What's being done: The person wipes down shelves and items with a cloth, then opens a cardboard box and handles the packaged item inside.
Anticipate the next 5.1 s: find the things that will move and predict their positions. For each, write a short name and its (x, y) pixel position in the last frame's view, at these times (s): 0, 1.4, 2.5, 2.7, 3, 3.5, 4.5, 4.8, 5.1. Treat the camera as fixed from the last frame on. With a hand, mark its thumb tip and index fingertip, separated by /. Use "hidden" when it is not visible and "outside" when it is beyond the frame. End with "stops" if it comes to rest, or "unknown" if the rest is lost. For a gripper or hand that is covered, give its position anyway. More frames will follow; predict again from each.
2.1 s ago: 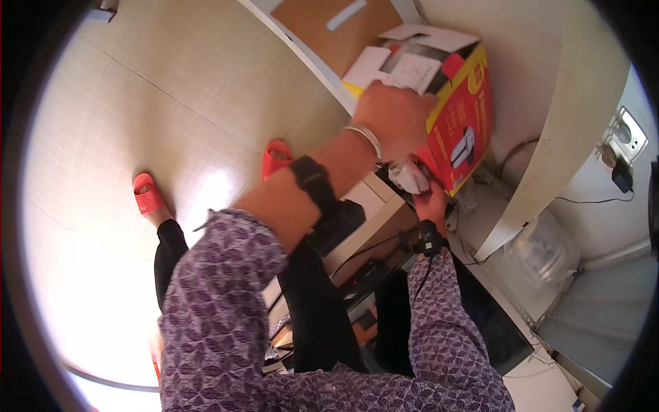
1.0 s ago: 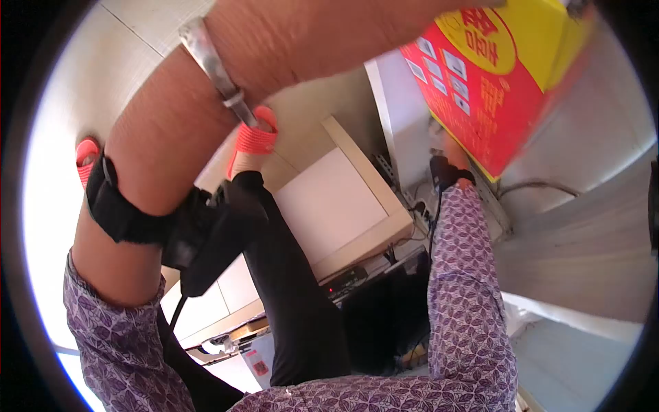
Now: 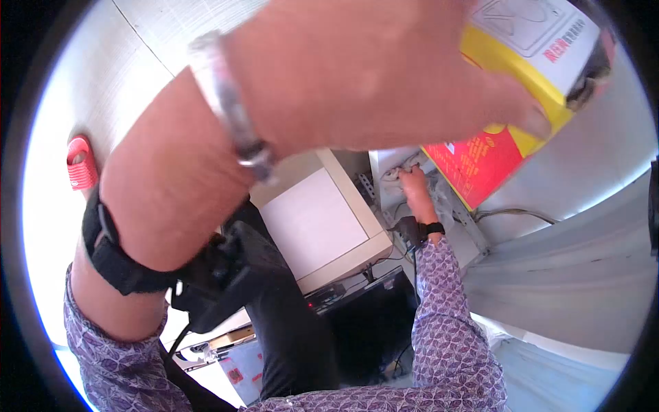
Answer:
red and yellow cardboard box: (515, 103) (467, 173) (444, 154) stops
beige cleaning cloth: (399, 175) (328, 161) hidden (159, 4) (74, 236) (74, 226) (80, 230) (80, 234) (80, 227)
left hand: (442, 139)/outside (451, 226)/(465, 181) (192, 292)/(179, 261) (146, 272)/(128, 219) (73, 254)/(75, 208) (82, 265)/(82, 220) (84, 264)/(87, 216) (87, 266)/(87, 218) (89, 264)/(88, 218)
right hand: (397, 171)/(402, 165) (346, 178)/(343, 165) unknown

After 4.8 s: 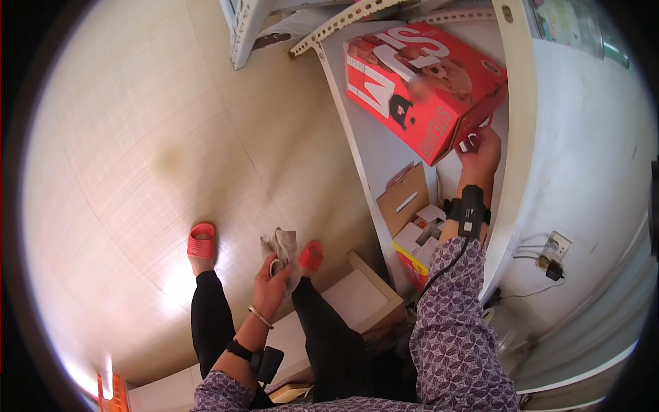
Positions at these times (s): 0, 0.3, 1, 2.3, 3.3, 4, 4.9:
beige cleaning cloth: (281, 257) (283, 255) (289, 263) (298, 245) (360, 245) (349, 251) (303, 271)
red cardboard box with teddy bear print: (424, 88) (420, 93) (395, 132) (389, 179) (410, 199) (424, 212) (427, 209)
left hand: (287, 267)/(282, 254) (289, 267)/(284, 254) (295, 272)/(283, 256) (300, 257)/(289, 237) (366, 248)/(359, 223) (353, 265)/(352, 238) (312, 284)/(308, 260)
right hand: (481, 125)/(479, 125) (473, 137)/(468, 134) (411, 180)/(412, 170) (443, 228)/(443, 224) (447, 228)/(446, 224) (470, 222)/(470, 214) (428, 233)/(460, 224)

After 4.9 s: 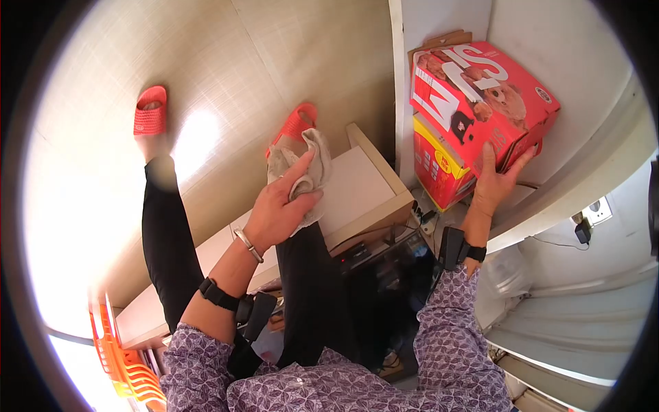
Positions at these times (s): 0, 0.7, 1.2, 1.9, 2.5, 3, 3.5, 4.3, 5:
beige cleaning cloth: (302, 173) (292, 171) (291, 171) (301, 177) (301, 179) (295, 175) (289, 168) (188, 204) (110, 95)
red cardboard box with teddy bear print: (484, 103) (488, 96) (489, 98) (502, 107) (498, 105) (490, 102) (499, 106) (159, 107) (176, 99)
left hand: (315, 196)/(309, 153) (300, 190)/(295, 149) (297, 190)/(290, 153) (306, 194)/(300, 159) (306, 196)/(301, 162) (300, 196)/(292, 161) (293, 194)/(287, 153) (179, 194)/(175, 152) (146, 148)/(126, 105)
right hand: (493, 143)/(531, 146) (488, 138)/(526, 138) (487, 136)/(525, 138) (516, 152)/(528, 146) (533, 131)/(536, 132) (533, 150)/(522, 143) (515, 160)/(525, 153) (222, 158)/(228, 153) (230, 164)/(235, 144)

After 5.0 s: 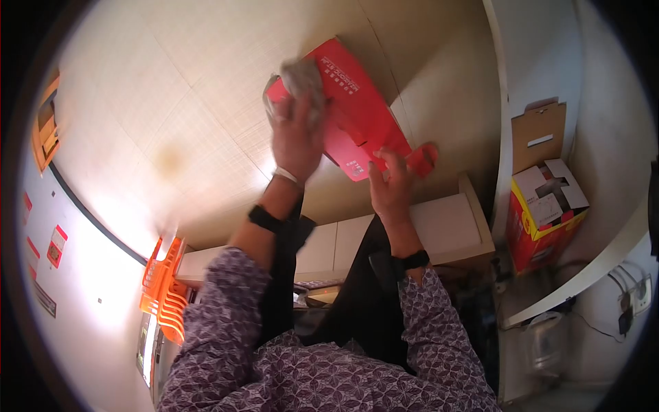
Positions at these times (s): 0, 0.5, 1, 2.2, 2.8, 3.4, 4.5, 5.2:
beige cleaning cloth: (299, 85) (393, 203) (554, 118) (510, 78) stops
red cardboard box with teddy bear print: (345, 108) (339, 113) (348, 107) (328, 98) (320, 102) (328, 106) (326, 119) (318, 113)
left hand: (322, 130)/(317, 99) (394, 207)/(393, 180) (327, 143)/(313, 130) (342, 166)/(326, 143) (335, 161)/(326, 143) (316, 146)/(314, 139) (308, 144)/(298, 133) (298, 148)/(303, 133)
right hand: (372, 164)/(379, 152) (403, 192)/(397, 180) (577, 119)/(571, 110) (316, 142)/(326, 91) (322, 146)/(324, 93) (340, 130)/(355, 87) (338, 134)/(353, 90) (330, 158)/(331, 135)

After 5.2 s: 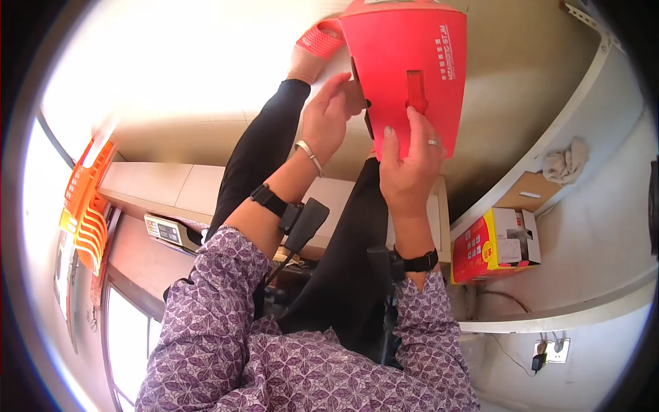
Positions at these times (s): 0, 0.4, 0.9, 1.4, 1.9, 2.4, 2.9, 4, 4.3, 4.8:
red cardboard box with teddy bear print: (407, 74) (406, 71) (406, 71) (403, 58) (389, 51) (387, 62) (394, 67) (416, 107) (409, 101) (417, 105)
left hand: (342, 94)/(352, 78) (346, 94)/(356, 82) (344, 78)/(341, 52) (365, 89)/(347, 46) (364, 92)/(353, 43) (361, 92)/(364, 62) (347, 90)/(351, 70) (331, 145)/(335, 150) (303, 141)/(309, 130) (220, 130)/(220, 114)
right hand: (391, 133)/(411, 110) (389, 122)/(403, 112) (406, 109)/(412, 104) (346, 40)/outside (363, 40)/outside (377, 41)/outside (511, 71)/(510, 35) (547, 110)/(572, 100) (531, 158)/(555, 144) (521, 186)/(517, 176)

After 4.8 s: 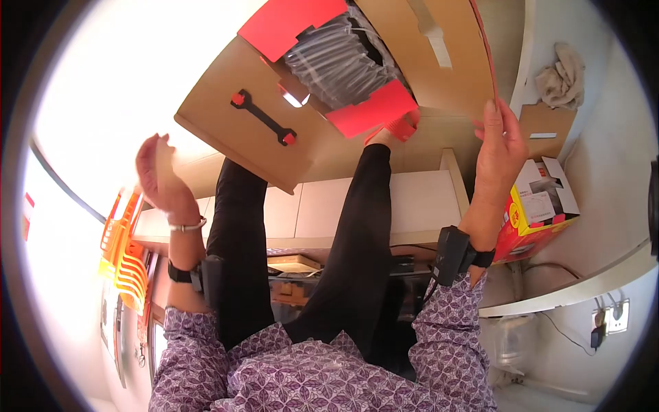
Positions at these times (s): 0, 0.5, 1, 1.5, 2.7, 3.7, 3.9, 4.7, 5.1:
red cardboard box with teddy bear print: (335, 64) (340, 76) (341, 81) (342, 70) (342, 70) (342, 70) (342, 70) (336, 77) (336, 75)
clear air-cushion wrap: (340, 62) (340, 62) (340, 62) (345, 65) (303, 109) (294, 113) (293, 113) (261, 111) (261, 111)
black appliance with sticker and white strap: hidden hidden hidden hidden (312, 74) (312, 61) (313, 58) (309, 68) (329, 62)
left hand: (171, 146)/(170, 134) (383, 152)/(379, 117) (385, 182)/(389, 153) (354, 143)/(325, 112) (288, 134)/(282, 116) (286, 134)/(282, 114) (287, 134)/(283, 115) (325, 80)/(306, 68) (323, 52)/(324, 51)
right hand: (491, 99)/(490, 95) (490, 101)/(479, 111) (434, 121)/(437, 105) (341, 97)/(360, 55) (342, 112)/(348, 83) (329, 96)/(351, 43) (329, 92)/(354, 37) (398, 53)/(424, 25) (374, 58)/(382, 32)

